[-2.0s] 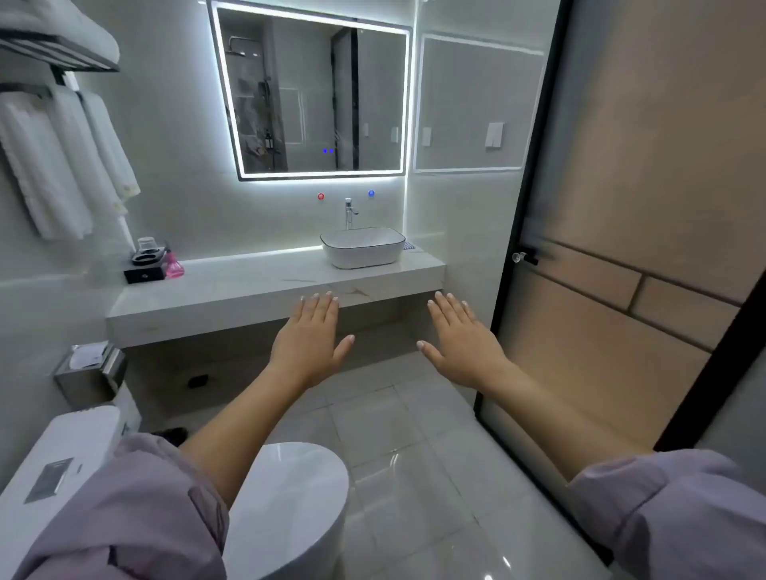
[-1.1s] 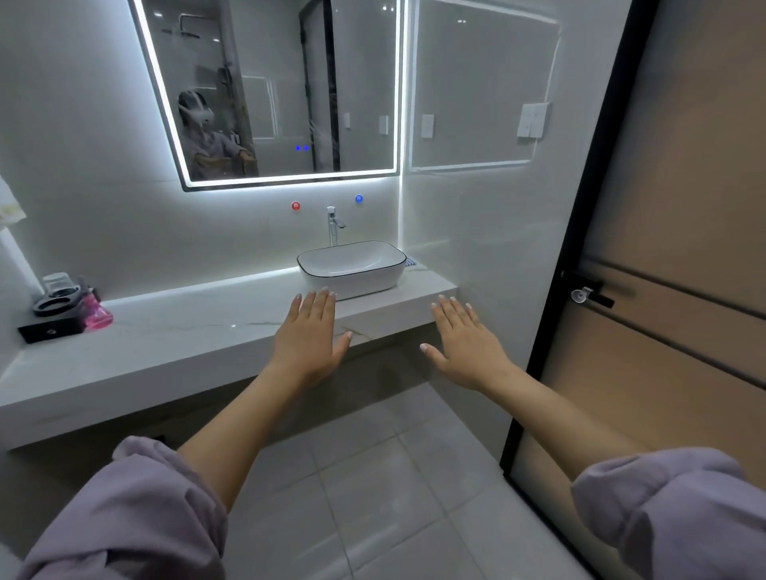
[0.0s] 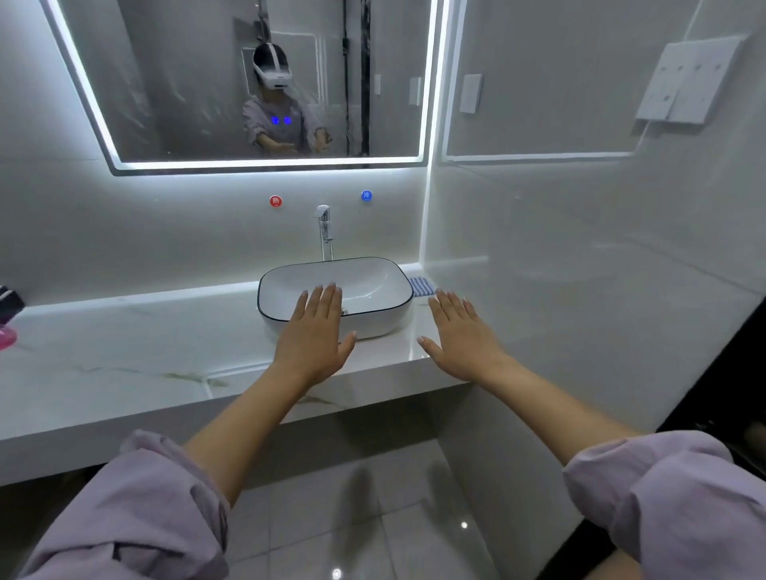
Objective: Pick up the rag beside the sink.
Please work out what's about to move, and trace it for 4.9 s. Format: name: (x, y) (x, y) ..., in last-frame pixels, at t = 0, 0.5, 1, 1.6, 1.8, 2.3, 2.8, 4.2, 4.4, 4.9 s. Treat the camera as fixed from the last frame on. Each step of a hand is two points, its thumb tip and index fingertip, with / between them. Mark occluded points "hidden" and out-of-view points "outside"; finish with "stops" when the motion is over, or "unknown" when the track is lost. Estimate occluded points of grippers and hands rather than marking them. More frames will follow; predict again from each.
blue and white zigzag rag: (420, 286) (420, 286) (420, 286) (420, 286) (420, 286) (420, 286) (420, 286) (412, 284) (414, 264) (407, 215)
left hand: (355, 326)/(337, 281) (340, 265)/(329, 239) (338, 250)/(327, 228) (362, 241)/(350, 224) (371, 241)/(358, 225) (387, 245)/(375, 231) (400, 252)/(390, 242) (407, 285)/(402, 284) (408, 267)/(405, 266) (402, 215)/(401, 217)
right hand: (421, 333)/(435, 290) (388, 279)/(399, 252) (380, 261)/(389, 240) (396, 245)/(401, 227) (402, 241)/(406, 225) (415, 251)/(423, 238) (421, 263)/(430, 255) (416, 284)/(419, 287) (415, 268)/(417, 267) (409, 221)/(409, 224)

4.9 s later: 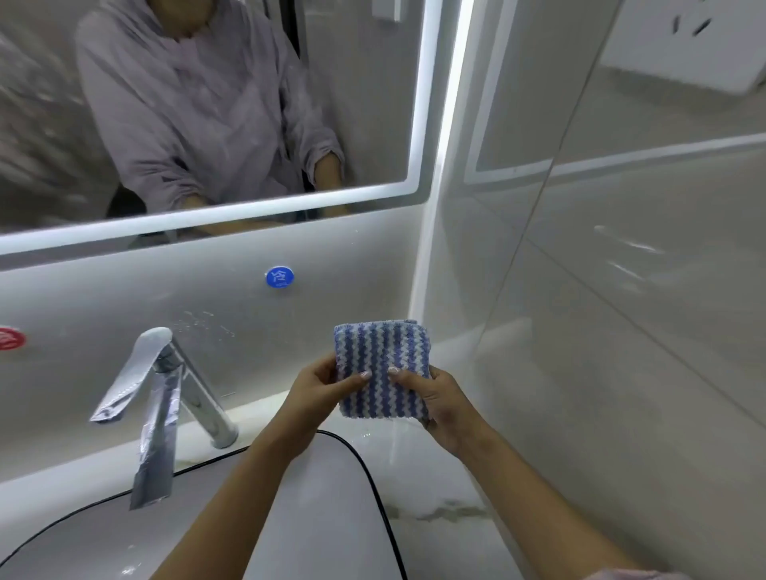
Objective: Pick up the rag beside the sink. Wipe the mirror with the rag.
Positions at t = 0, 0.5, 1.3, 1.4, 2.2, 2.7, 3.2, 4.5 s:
blue and white zigzag rag: (383, 368) (291, 456) outside outside outside outside outside outside
left hand: (369, 375)/(367, 356) (260, 483)/(256, 452) outside outside unknown
right hand: (388, 372)/(386, 365) (301, 452)/(297, 432) outside outside outside outside outside unknown

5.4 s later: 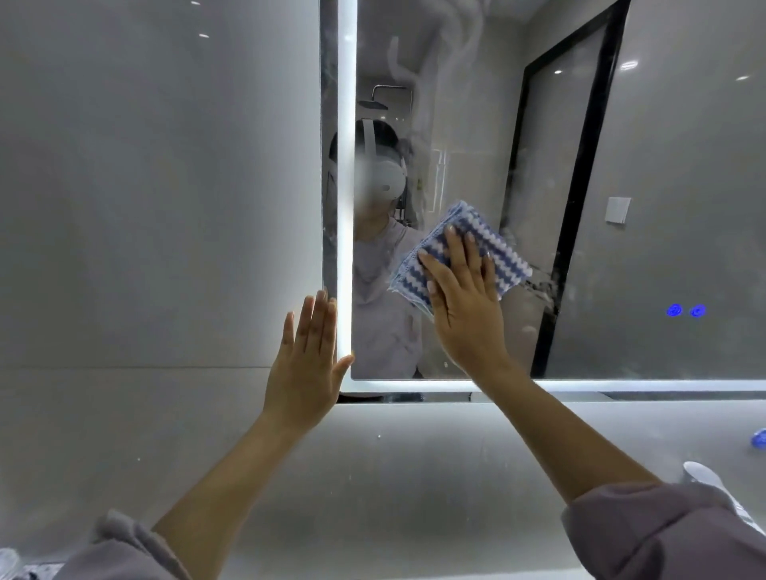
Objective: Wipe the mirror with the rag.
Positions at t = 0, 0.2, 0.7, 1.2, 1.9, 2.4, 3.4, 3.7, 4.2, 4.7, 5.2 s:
blue and white zigzag rag: (460, 258) (462, 245) (430, 308) (424, 374) (418, 191) (427, 362) (474, 240) (463, 314) (458, 404) (502, 308) (490, 331)
right hand: (431, 278)/(424, 249) (423, 258)/(436, 218) (389, 328)/(401, 284) (396, 397)/(385, 360) (372, 214)/(388, 156) (394, 384)/(395, 337) (444, 248)/(451, 202) (433, 326)/(438, 282) (435, 417)/(430, 378) (469, 314)/(484, 270) (448, 352)/(471, 298)

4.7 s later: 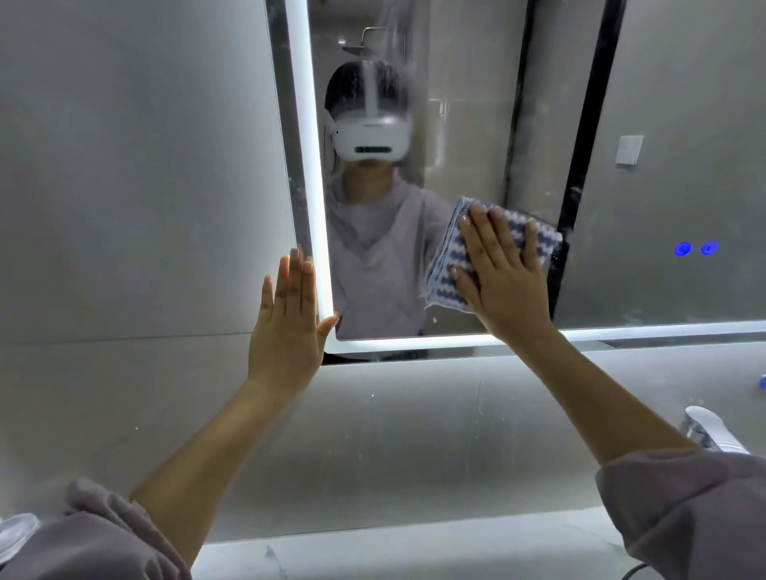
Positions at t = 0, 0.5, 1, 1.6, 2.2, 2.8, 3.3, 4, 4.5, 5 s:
blue and white zigzag rag: (491, 256) (479, 282) (472, 314) (492, 222) (489, 332) (448, 345) (375, 357) (523, 351) (518, 352) (373, 361)
right hand: (456, 266)/(470, 216) (436, 307)/(458, 248) (434, 334)/(448, 281) (446, 241)/(463, 179) (452, 353)/(462, 307) (416, 363)/(419, 321) (355, 372)/(346, 333) (505, 364)/(494, 329) (495, 365)/(488, 328) (367, 381)/(332, 355)

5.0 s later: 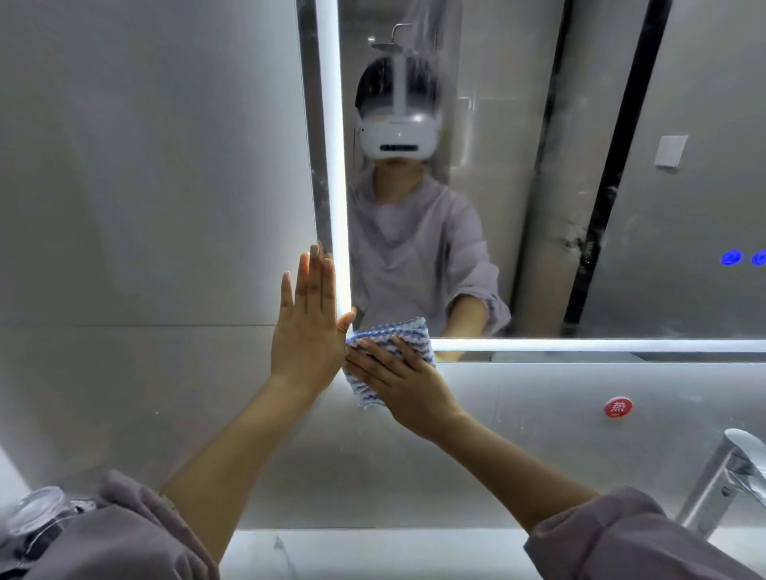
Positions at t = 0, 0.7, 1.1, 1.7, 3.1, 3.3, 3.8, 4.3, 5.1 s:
blue and white zigzag rag: (390, 361) (526, 355) (627, 350) (567, 295) (662, 218) (637, 201) (507, 155) (338, 173) (428, 157)
left hand: (350, 309)/(321, 257) (352, 309)/(322, 260) (352, 310)/(322, 259) (351, 311)/(320, 260) (371, 301)/(330, 244) (384, 268)/(341, 207) (385, 297)/(345, 250) (386, 298)/(351, 261) (385, 294)/(348, 253)
right hand: (383, 381)/(349, 352) (513, 370)/(491, 336) (607, 352)/(617, 312) (533, 303)/(559, 253) (621, 219)/(669, 167) (595, 203)/(642, 146) (457, 173)/(481, 103) (300, 197)/(290, 128) (389, 177)/(385, 116)

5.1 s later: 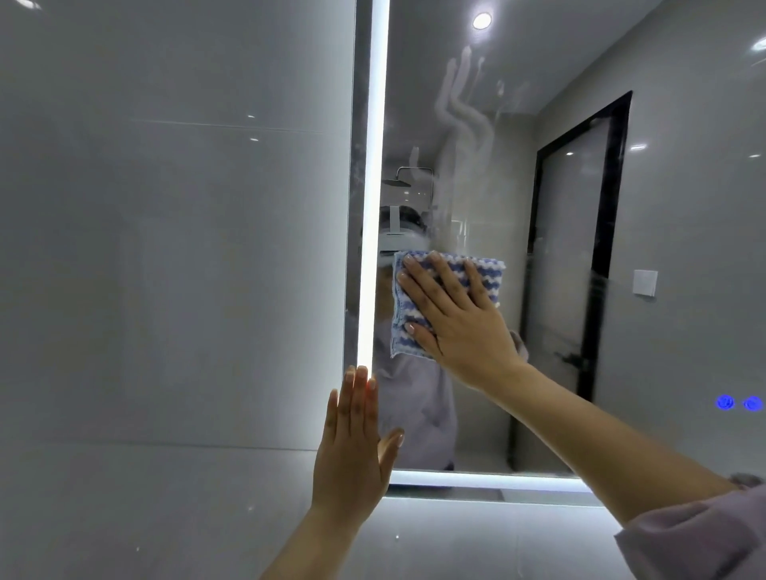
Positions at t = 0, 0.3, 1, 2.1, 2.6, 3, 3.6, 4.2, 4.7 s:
blue and white zigzag rag: (445, 304) (391, 299) (378, 268) (383, 274) (378, 267) (390, 229) (538, 228) (581, 253) (575, 251)
left hand: (403, 424)/(367, 379) (403, 425)/(367, 383) (402, 425)/(368, 375) (405, 424)/(369, 377) (403, 428)/(369, 380) (405, 422)/(370, 372) (406, 426)/(370, 374) (427, 322)/(384, 267) (423, 308)/(376, 255)
right hand: (412, 319)/(410, 270) (353, 319)/(358, 264) (341, 289)/(341, 232) (344, 297)/(346, 238) (343, 284)/(340, 231) (347, 246)/(358, 189) (494, 240)/(515, 187) (538, 263)/(567, 210) (530, 259)/(567, 209)

